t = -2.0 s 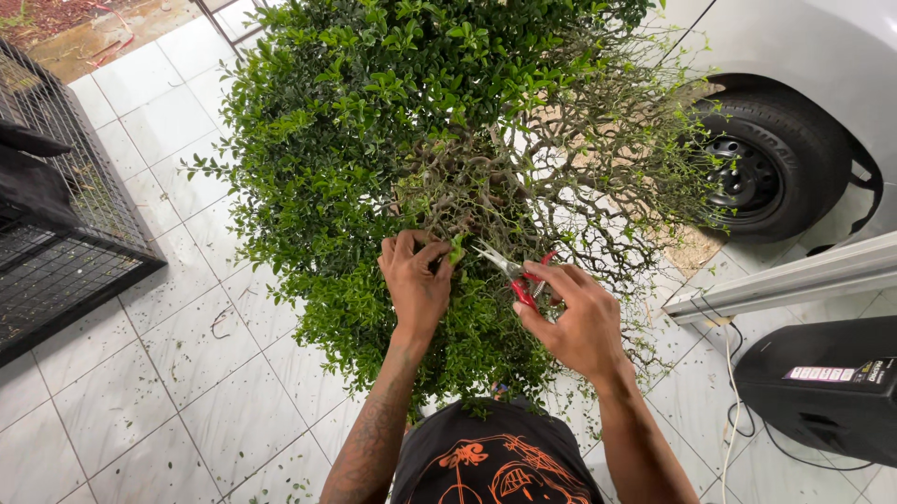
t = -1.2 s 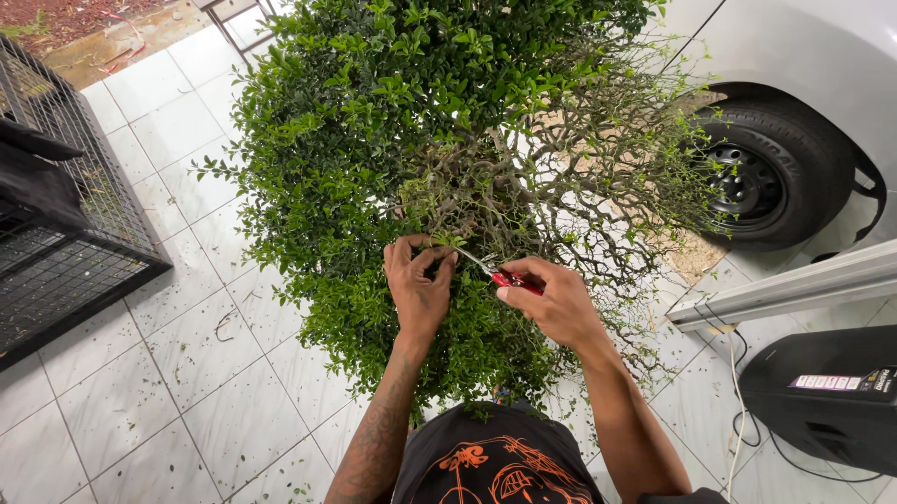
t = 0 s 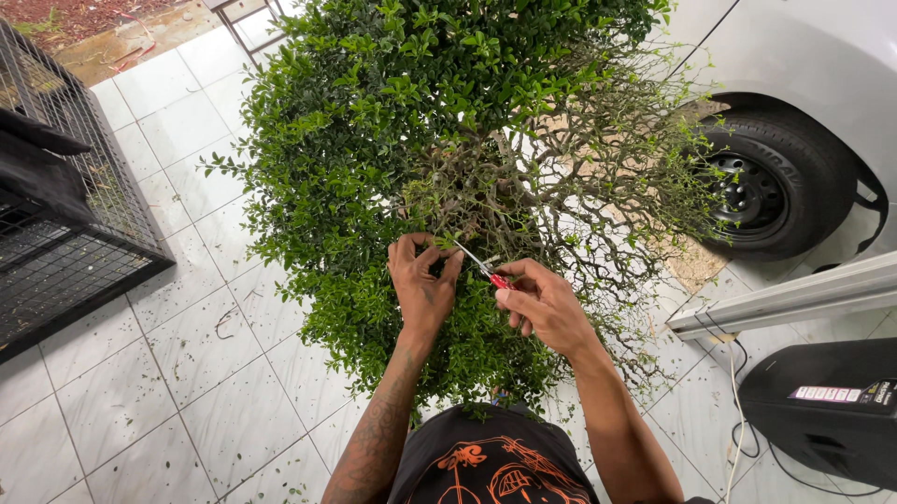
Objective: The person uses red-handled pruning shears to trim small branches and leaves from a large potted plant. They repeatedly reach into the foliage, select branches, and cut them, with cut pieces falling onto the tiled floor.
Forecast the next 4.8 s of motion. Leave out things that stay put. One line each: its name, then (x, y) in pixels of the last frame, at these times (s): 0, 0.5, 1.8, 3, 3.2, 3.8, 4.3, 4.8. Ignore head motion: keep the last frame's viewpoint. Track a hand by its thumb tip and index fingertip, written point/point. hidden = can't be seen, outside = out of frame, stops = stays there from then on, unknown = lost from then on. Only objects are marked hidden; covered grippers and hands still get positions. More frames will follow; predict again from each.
red-handled pruning shears: (496, 279) (498, 279) (507, 295) (496, 284) (496, 285) (508, 316) (484, 291) (474, 289)
left hand: (454, 247)/(452, 253) (453, 249)/(452, 256) (455, 247)/(446, 261) (454, 250)/(453, 257) (454, 250)/(453, 255) (443, 258)/(441, 247) (426, 273)/(414, 249) (421, 251)/(418, 242)
right hand: (499, 296)/(498, 278) (504, 299)/(504, 280) (514, 300)/(499, 291) (499, 303)/(498, 280) (500, 305)/(497, 283) (518, 341)/(510, 312) (479, 309)/(491, 286) (470, 313)/(482, 283)

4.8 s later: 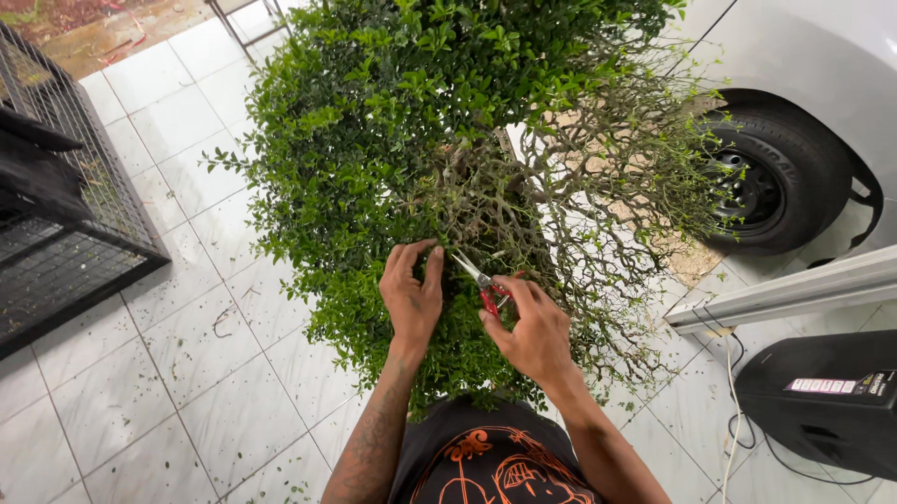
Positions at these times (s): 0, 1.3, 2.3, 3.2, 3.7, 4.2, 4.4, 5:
red-handled pruning shears: (488, 287) (489, 287) (488, 290) (481, 287) (497, 296) (553, 374) (566, 368) (544, 327)
left hand: (435, 250)/(432, 240) (431, 251)/(433, 243) (429, 253)/(431, 246) (429, 252)/(429, 255) (446, 263)/(441, 249) (490, 293)/(483, 256) (506, 329)/(490, 314) (472, 312)/(478, 286)
right hand: (484, 311)/(495, 281) (484, 309)/(494, 280) (490, 317)/(497, 289) (485, 304)/(488, 284) (495, 318)/(502, 294) (565, 393)/(552, 368) (578, 391)/(564, 363) (530, 354)/(550, 314)

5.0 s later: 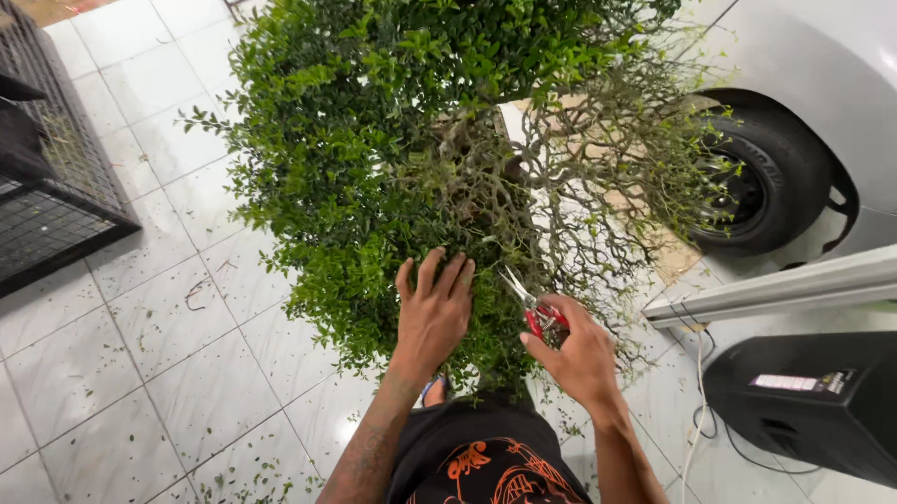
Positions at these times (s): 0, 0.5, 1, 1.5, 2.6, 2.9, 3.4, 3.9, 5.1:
red-handled pruning shears: (535, 309) (521, 303) (552, 310) (557, 293) (526, 296) (514, 288) (509, 281) (505, 286) (512, 292)
left hand: (463, 290)/(471, 264) (481, 229)/(479, 221) (499, 224)/(505, 218) (523, 308)/(522, 301) (476, 277)/(478, 243) (464, 287)/(471, 256) (461, 290)/(468, 264) (459, 290)/(466, 262) (476, 274)/(468, 263)
right hand: (520, 336)/(542, 297) (508, 321)/(524, 292) (546, 326)/(555, 295) (546, 310)/(566, 285) (514, 315)/(533, 287) (506, 311)/(520, 284) (502, 303)/(514, 276) (495, 309)/(513, 275) (503, 319)/(521, 286)

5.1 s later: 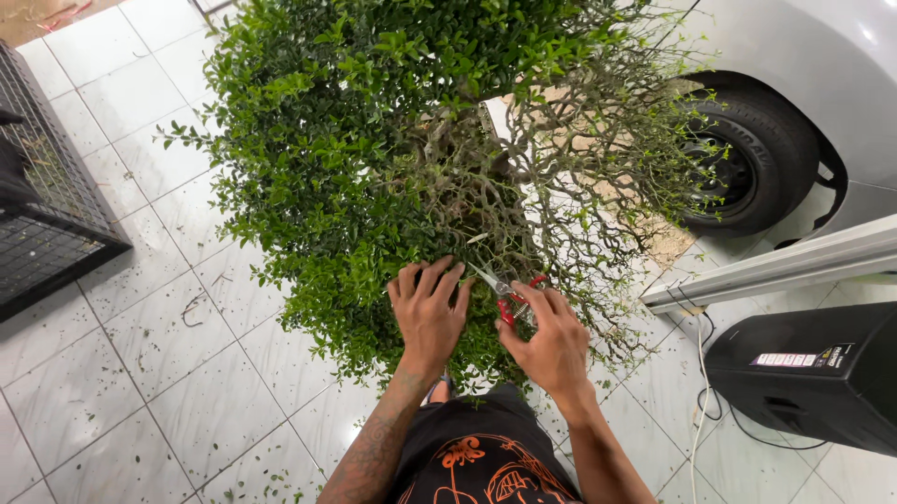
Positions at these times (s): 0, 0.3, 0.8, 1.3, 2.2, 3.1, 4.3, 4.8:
left hand: (469, 277)/(460, 266) (457, 275)/(454, 271) (448, 272)/(448, 268) stops
right hand: (499, 320)/(515, 286) (495, 312)/(509, 280) (492, 309)/(506, 279) (487, 306)/(502, 274) (500, 315)/(506, 284) (488, 308)/(500, 274) (492, 310)/(501, 278) (492, 314)/(501, 286)

